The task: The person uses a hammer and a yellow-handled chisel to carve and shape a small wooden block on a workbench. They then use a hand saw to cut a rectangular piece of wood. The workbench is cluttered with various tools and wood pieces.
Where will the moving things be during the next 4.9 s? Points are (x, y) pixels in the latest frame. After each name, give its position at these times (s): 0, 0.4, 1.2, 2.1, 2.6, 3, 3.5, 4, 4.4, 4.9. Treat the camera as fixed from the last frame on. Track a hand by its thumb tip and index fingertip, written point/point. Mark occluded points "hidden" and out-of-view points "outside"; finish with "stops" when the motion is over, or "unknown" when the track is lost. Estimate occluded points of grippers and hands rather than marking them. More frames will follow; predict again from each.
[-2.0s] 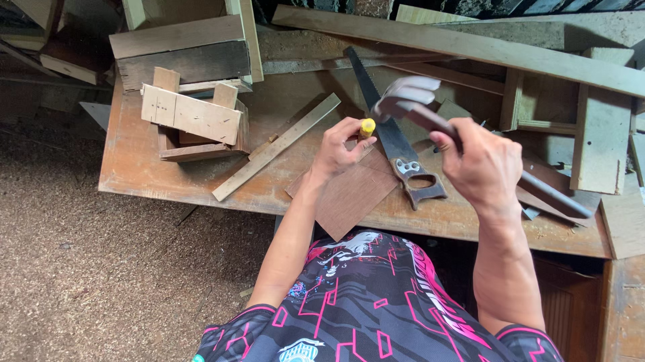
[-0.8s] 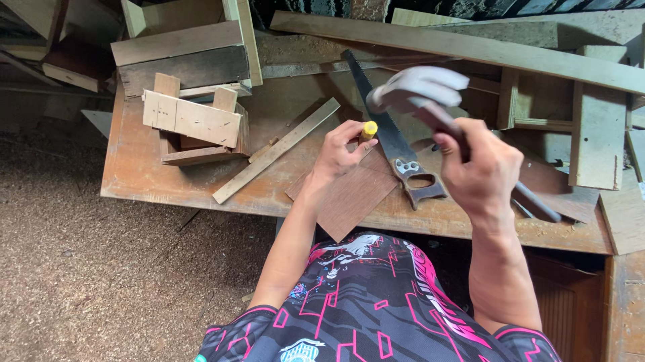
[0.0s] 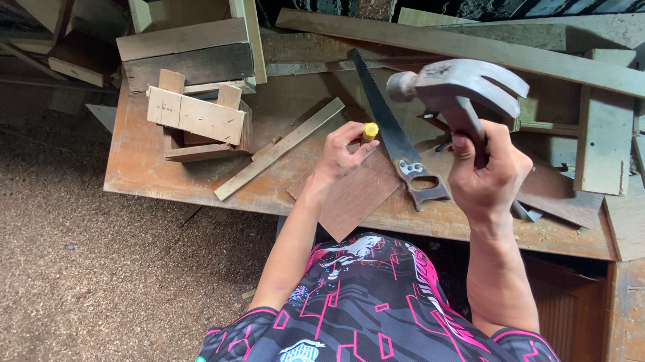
claw hammer with dark handle: (461, 117) (430, 137) (441, 140) (441, 138) (449, 121) (430, 123) (421, 120) (416, 123) (438, 96) (454, 88)
yellow-handled chisel: (369, 133) (369, 134) (367, 118) (375, 124) (376, 120) (360, 114) (370, 122) (367, 125) stops
left hand: (376, 145)/(373, 130) (378, 142)/(377, 126) (373, 129)/(372, 105) (391, 129)/(379, 132) (390, 118)/(378, 122) (376, 108)/(366, 119) (388, 117)/(378, 128) (383, 122)/(376, 131) (383, 120)/(371, 131) (379, 119)/(368, 130)
right hand: (453, 129)/(463, 128) (426, 147)/(445, 150) (437, 149)/(454, 147) (438, 147)/(454, 147) (444, 130)/(461, 128) (430, 133)/(445, 129) (419, 126)/(434, 125) (414, 134)/(433, 135) (433, 109)/(446, 108) (445, 101)/(462, 107)

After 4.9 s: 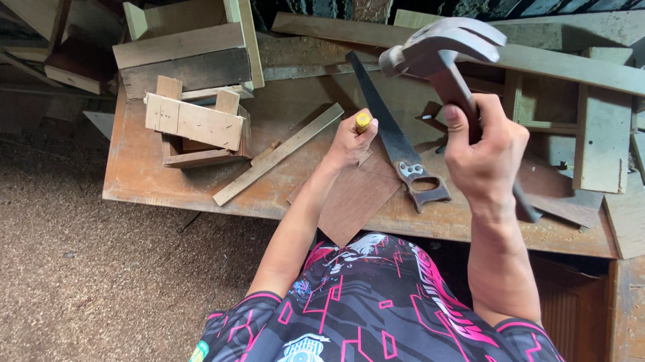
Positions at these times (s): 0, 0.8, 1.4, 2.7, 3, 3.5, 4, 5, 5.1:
claw hammer with dark handle: (453, 90) (409, 131) (409, 129) (426, 125) (422, 127) (425, 127) (426, 125) (424, 130) (432, 121)
yellow-handled chisel: (362, 125) (362, 134) (361, 129) (351, 106) (355, 112) (363, 114) (367, 128) (368, 136) (367, 135)
left hand: (378, 121)/(367, 132) (381, 125)/(373, 130) (379, 127)/(374, 131) (367, 102)/(358, 113) (371, 108)/(361, 119) (382, 115)/(369, 122) (381, 124)/(383, 120) (383, 135)/(383, 130) (384, 135)/(373, 140)
right hand: (445, 104)/(461, 109) (413, 136)/(431, 137) (410, 139)/(429, 139) (426, 136)/(445, 140) (421, 136)/(438, 140) (423, 138)/(442, 142) (425, 135)/(442, 139) (425, 140)/(444, 141) (429, 135)/(447, 137)

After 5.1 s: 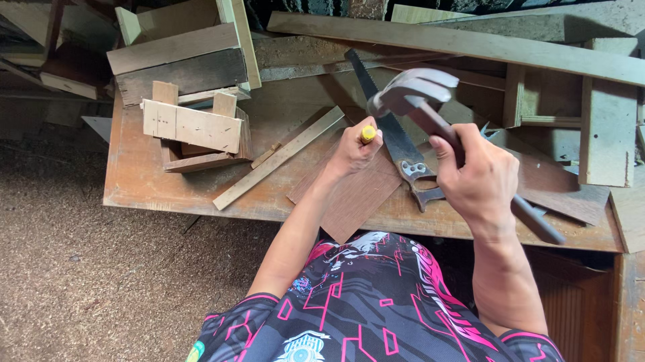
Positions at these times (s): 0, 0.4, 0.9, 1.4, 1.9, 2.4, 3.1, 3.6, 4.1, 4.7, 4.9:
claw hammer with dark handle: (433, 123) (413, 135) (411, 135) (424, 119) (454, 112) (440, 123) (430, 137) (432, 135) (427, 135) stops
yellow-handled chisel: (367, 136) (367, 136) (361, 136) (363, 134) (363, 134) (364, 133) (359, 117) (359, 121) (368, 129) (371, 131) (374, 130)
left hand: (384, 136)/(373, 140) (385, 132)/(373, 141) (379, 133)/(377, 133) (381, 129)/(366, 138) (381, 130)/(366, 138) (380, 131)/(367, 138) (374, 114)/(364, 125) (375, 116)/(365, 126) (385, 127)/(385, 127) (388, 128)/(378, 137) (391, 130)/(382, 133)
right hand: (431, 137)/(448, 139) (414, 146)/(432, 144) (413, 148)/(433, 147) (419, 136)/(438, 135) (446, 128)/(461, 126) (435, 139)/(450, 134) (430, 149)/(448, 145) (432, 148)/(450, 146) (428, 147)/(444, 143) (419, 142)/(435, 141) (428, 144)/(446, 141)

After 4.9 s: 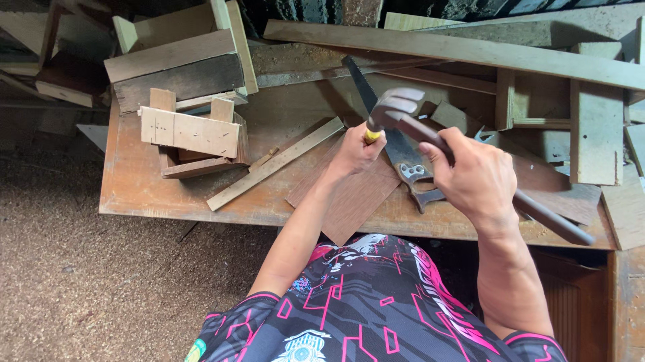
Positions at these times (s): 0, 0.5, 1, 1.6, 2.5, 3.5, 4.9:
claw hammer with dark handle: (423, 135) (410, 145) (456, 117) (460, 123) (413, 139) (463, 117) (438, 134)
yellow-handled chisel: (371, 136) (363, 143) (364, 137) (365, 138) (364, 139) (365, 138) (372, 113)
left hand: (387, 135)/(379, 138) (380, 138)/(381, 136) (380, 132)/(367, 141) (382, 133)/(367, 142) (382, 136)/(377, 136) (382, 135)/(367, 142) (382, 116)/(377, 112)
right hand: (424, 148)/(441, 144) (413, 158)/(431, 157) (445, 132)/(457, 137) (452, 137)/(468, 136) (418, 153)/(437, 150) (456, 135)/(469, 133) (437, 147)/(456, 148)

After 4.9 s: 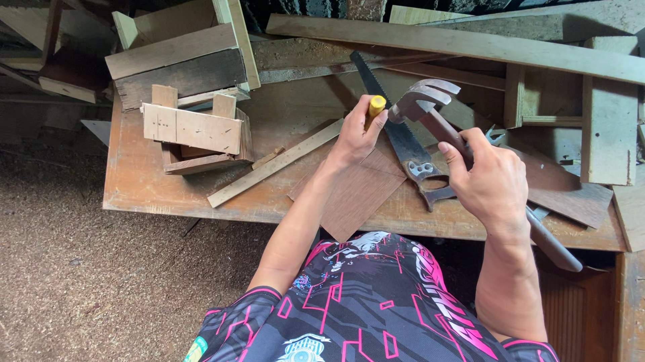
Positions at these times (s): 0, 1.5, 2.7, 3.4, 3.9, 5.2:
claw hammer with dark handle: (443, 131) (447, 131) (470, 114) (492, 111) (464, 120) (467, 116)
yellow-handled chisel: (375, 109) (385, 123) (383, 127) (374, 130) stops
left hand: (385, 112)/(380, 108) (402, 128)/(390, 125) (395, 133)/(385, 129) (389, 137)/(379, 133) stops
right hand: (442, 145)/(461, 145) (446, 145)/(464, 144) (470, 134)/(481, 135) (481, 126)/(491, 134) (460, 141)/(472, 139) (465, 134)/(475, 136)

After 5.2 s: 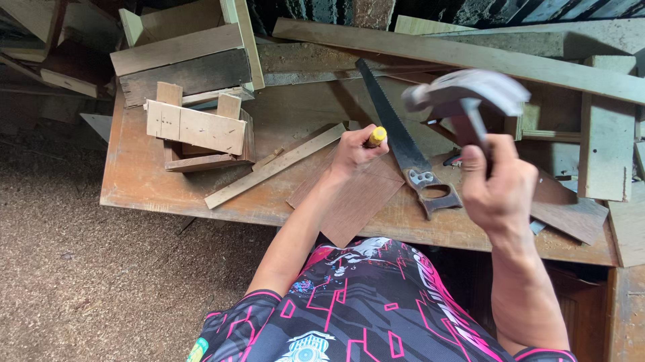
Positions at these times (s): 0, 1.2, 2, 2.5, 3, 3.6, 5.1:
claw hammer with dark handle: (471, 129) (434, 144) (487, 136) (438, 156) (445, 152) (454, 142) (430, 155)
right hand: (468, 147)/(478, 149) (435, 159)/(450, 159) (477, 157)/(486, 160) (440, 170)/(455, 174) (447, 166)/(459, 170) (450, 158)/(460, 161) (429, 170)/(444, 173)

